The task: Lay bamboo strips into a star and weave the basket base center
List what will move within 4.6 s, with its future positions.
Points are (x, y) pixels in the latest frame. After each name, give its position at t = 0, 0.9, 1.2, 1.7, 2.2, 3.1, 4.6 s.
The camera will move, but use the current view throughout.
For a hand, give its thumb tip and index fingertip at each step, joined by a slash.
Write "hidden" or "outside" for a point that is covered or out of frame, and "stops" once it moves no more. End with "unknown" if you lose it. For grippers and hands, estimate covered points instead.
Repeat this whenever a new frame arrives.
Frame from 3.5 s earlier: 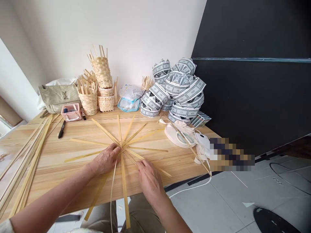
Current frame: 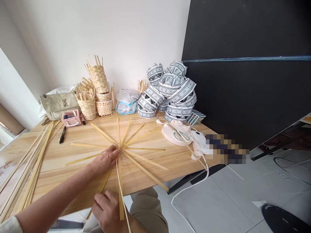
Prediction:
thin bamboo weaving strand: (121, 188) (120, 190) (119, 190) (112, 189) (111, 189) (114, 190) (115, 189)
right hand: (99, 205)/(96, 211) (140, 210)/(129, 210) (151, 186)/(139, 185) (133, 163)/(126, 163) (130, 161)/(127, 165) (136, 159)/(130, 160) (129, 165)/(121, 162)

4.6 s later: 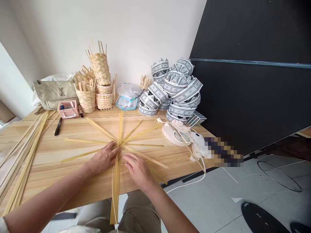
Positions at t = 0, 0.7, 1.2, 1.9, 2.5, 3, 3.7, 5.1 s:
thin bamboo weaving strand: (113, 186) (119, 188) (129, 189) (133, 197) (103, 202) (94, 193) (98, 191) (102, 183)
left hand: (116, 155)/(122, 149) (113, 157)/(120, 152) (115, 158)/(120, 150) (114, 159)/(120, 149) (118, 154)/(117, 152) (119, 158)/(115, 157) (115, 156)/(116, 156) (110, 150)/(116, 148)
right hand: (128, 162)/(121, 160) (121, 152)/(119, 153) (129, 173)/(127, 177) (121, 182)/(123, 183) (103, 188)/(99, 183) (97, 186)/(90, 179) (124, 163)/(115, 161) (125, 152)/(123, 152)

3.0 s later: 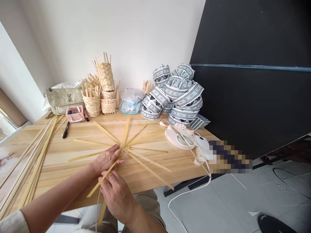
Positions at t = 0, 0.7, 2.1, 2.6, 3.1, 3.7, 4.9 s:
thin bamboo weaving strand: (100, 193) (102, 192) (107, 184) (112, 187) (115, 187) (117, 183) (117, 184)
left hand: (123, 160)/(119, 159) (119, 159)/(120, 159) (114, 153)/(120, 151) (120, 152)/(122, 155) (120, 154)/(125, 150) (119, 154)/(125, 149) (120, 153)/(124, 153)
right hand: (102, 186)/(96, 179) (128, 164)/(119, 163) (129, 154)/(126, 154) (133, 150)/(131, 149) (130, 162)/(126, 156) (134, 161)/(128, 155) (131, 148)/(129, 145)

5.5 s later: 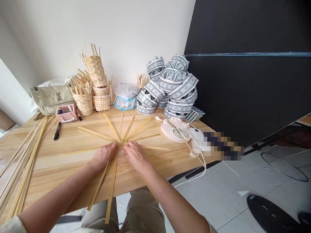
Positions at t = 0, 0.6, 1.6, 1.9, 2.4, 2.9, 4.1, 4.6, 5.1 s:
thin bamboo weaving strand: (101, 183) (97, 188) (98, 185) (97, 184) (83, 187) (109, 179) (117, 194) (106, 193) (116, 184)
left hand: (116, 150)/(117, 149) (116, 150)/(119, 150) (117, 151)/(120, 150) (116, 151)/(119, 150) (116, 159)/(118, 152) (114, 160)/(118, 154) (111, 162)/(118, 150) (110, 160)/(117, 152) (109, 157)/(119, 148)
right hand: (127, 155)/(124, 153) (115, 178)/(111, 170) (111, 210)/(107, 187) (106, 206)/(103, 182) (122, 163)/(116, 159) (115, 162)/(114, 162) (112, 192)/(110, 178) (105, 190)/(105, 178) (118, 175)/(116, 176)

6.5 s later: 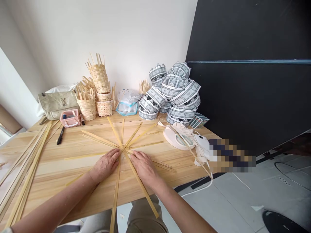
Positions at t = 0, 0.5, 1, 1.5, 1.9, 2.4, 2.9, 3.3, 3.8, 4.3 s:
thin bamboo weaving strand: (155, 162) (154, 165) (153, 163) (146, 185) (132, 175) (112, 196) (113, 187) (110, 187) (109, 191) (95, 180)
left hand: (117, 160)/(122, 154) (117, 159)/(121, 153) (118, 160)/(122, 153) (117, 159)/(121, 152) (114, 154)/(120, 150) (112, 153)/(116, 150) (113, 153)/(118, 152) (115, 154)/(120, 150) (116, 157)/(119, 149) (112, 155)/(118, 149)
right hand: (134, 161)/(129, 158) (138, 158)/(136, 160) (140, 160)/(136, 159) (133, 161)/(129, 158) (131, 156)/(126, 155) (122, 160)/(120, 155) (130, 154)/(124, 154) (128, 158)/(123, 153) (127, 163)/(122, 155) (109, 171)/(106, 170)

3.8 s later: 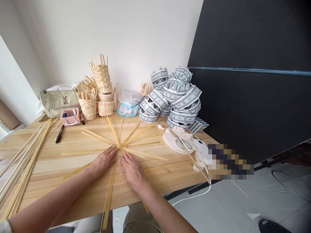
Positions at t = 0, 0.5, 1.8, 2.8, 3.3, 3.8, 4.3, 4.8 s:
thin bamboo weaving strand: (106, 192) (93, 180) (87, 192) (91, 199) (91, 199) (99, 197) (98, 195) (102, 195)
left hand: (115, 158)/(118, 150) (111, 156)/(117, 150) (114, 158)/(121, 154) (115, 167)/(117, 151) (112, 166)/(117, 151) (111, 163)/(119, 153) (114, 159)/(118, 148) (108, 151)/(113, 150)
right hand: (126, 165)/(121, 156) (107, 172)/(104, 171) (126, 165)/(124, 164) (115, 179)/(115, 160) (117, 178)/(114, 162) (116, 180)/(113, 166) (119, 162)/(119, 150) (116, 153)/(116, 149)

